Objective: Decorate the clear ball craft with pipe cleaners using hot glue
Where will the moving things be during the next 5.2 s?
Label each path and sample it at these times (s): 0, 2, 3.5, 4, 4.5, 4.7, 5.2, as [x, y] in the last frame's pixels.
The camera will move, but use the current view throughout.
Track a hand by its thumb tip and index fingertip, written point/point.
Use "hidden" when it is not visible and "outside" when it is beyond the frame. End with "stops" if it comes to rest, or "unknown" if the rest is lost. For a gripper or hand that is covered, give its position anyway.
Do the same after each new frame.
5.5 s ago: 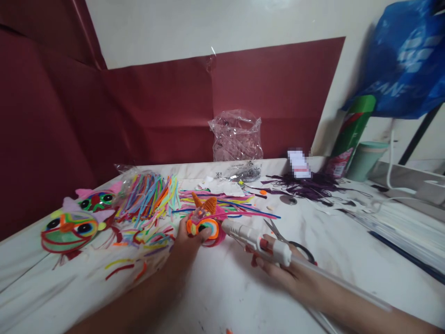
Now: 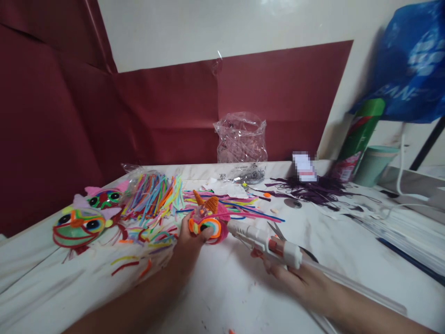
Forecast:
white hot glue gun: [268, 243] [269, 246] [295, 269] [283, 275] [270, 280] [265, 282] [258, 307]
left hand: [210, 227]/[199, 212] [205, 222]/[195, 210] stops
right hand: [265, 259]/[256, 259] [267, 263]/[256, 259] [295, 267]/[279, 259] unknown

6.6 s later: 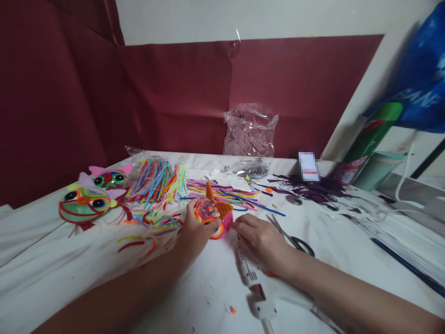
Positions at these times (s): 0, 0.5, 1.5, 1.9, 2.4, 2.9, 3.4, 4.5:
pipe cleaner decorated ball with orange ears: [213, 217] [213, 217] [211, 217] [212, 219] [211, 216] [213, 220] [213, 220] [222, 224]
pink pipe cleaner: [235, 224] [240, 215] [240, 186] [207, 192] [215, 191] [207, 196] [206, 196] [207, 201]
right hand: [243, 233]/[234, 237] [237, 234]/[232, 237] [224, 214]/[223, 221] [222, 220]/[221, 228] [224, 220]/[231, 227] [229, 226]/[229, 228] [229, 231]/[214, 222] [232, 228]/[226, 202]

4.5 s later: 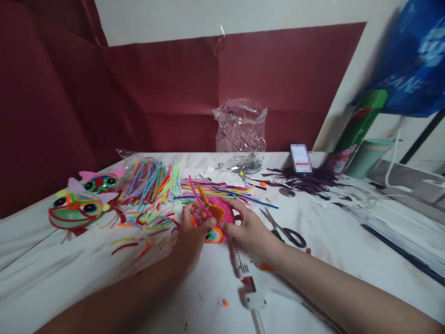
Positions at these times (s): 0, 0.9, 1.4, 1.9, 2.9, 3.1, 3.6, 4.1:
pink pipe cleaner: [199, 199] [198, 195] [197, 192] [201, 189] [198, 203] [197, 206] [197, 206] [192, 202]
left hand: [213, 216]/[200, 203] [209, 209]/[197, 198] [208, 204]/[202, 202] [214, 215]/[197, 197] unknown
right hand: [222, 224]/[217, 199] [229, 223]/[214, 200] [225, 219]/[216, 203] [226, 214]/[219, 201] [223, 223]/[224, 213] stops

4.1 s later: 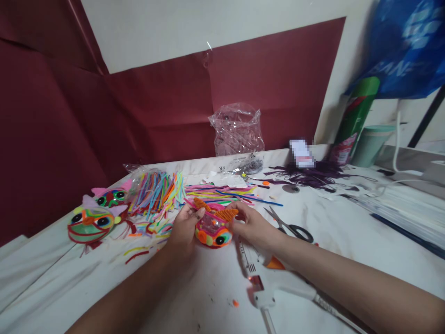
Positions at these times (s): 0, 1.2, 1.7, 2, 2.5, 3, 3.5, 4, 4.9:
pipe cleaner decorated ball with orange ears: [214, 228] [223, 229] [223, 230] [225, 230] [213, 220] [213, 218] [218, 210] [213, 218] [209, 214]
pink pipe cleaner: [194, 207] [198, 214] [195, 217] [182, 220] [196, 203] [209, 186] stops
left hand: [209, 208]/[203, 202] [210, 211]/[205, 213] [209, 214]/[205, 217] [211, 217]/[216, 213] [196, 212]/[203, 204] [198, 213]/[204, 200] [198, 204]/[201, 194] [202, 209]/[207, 207] [202, 208]/[200, 195]
right hand: [226, 225]/[226, 215] [224, 212]/[237, 211] [225, 211]/[236, 213] [228, 210]/[231, 214] [223, 235]/[219, 205] [223, 233]/[221, 210] [223, 222]/[228, 197] [225, 224]/[219, 202] [233, 216]/[221, 201]

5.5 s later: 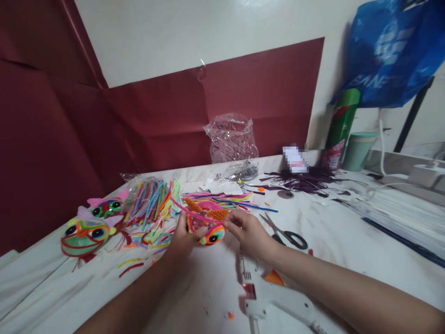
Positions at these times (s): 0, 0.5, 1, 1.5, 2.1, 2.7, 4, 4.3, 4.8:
white hot glue gun: [256, 289] [256, 289] [256, 289] [256, 289] [256, 289] [256, 289] [265, 229] [252, 221] [255, 229]
pink pipe cleaner: [195, 213] [195, 212] [203, 213] [207, 215] [208, 213] [209, 213] [199, 201] stops
left hand: [208, 227]/[196, 208] [210, 228]/[197, 209] [211, 227]/[202, 210] [219, 235]/[206, 214] [217, 234]/[205, 210] [217, 232]/[204, 208] [201, 218]/[201, 210] [200, 216]/[201, 211] [205, 225]/[206, 214]
right hand: [225, 223]/[226, 228] [224, 225]/[234, 231] [229, 229]/[232, 231] [228, 231]/[232, 234] [228, 236]/[231, 236] [228, 232]/[233, 233] [269, 249]/[262, 255] [253, 241]/[251, 248] [257, 245]/[248, 248]

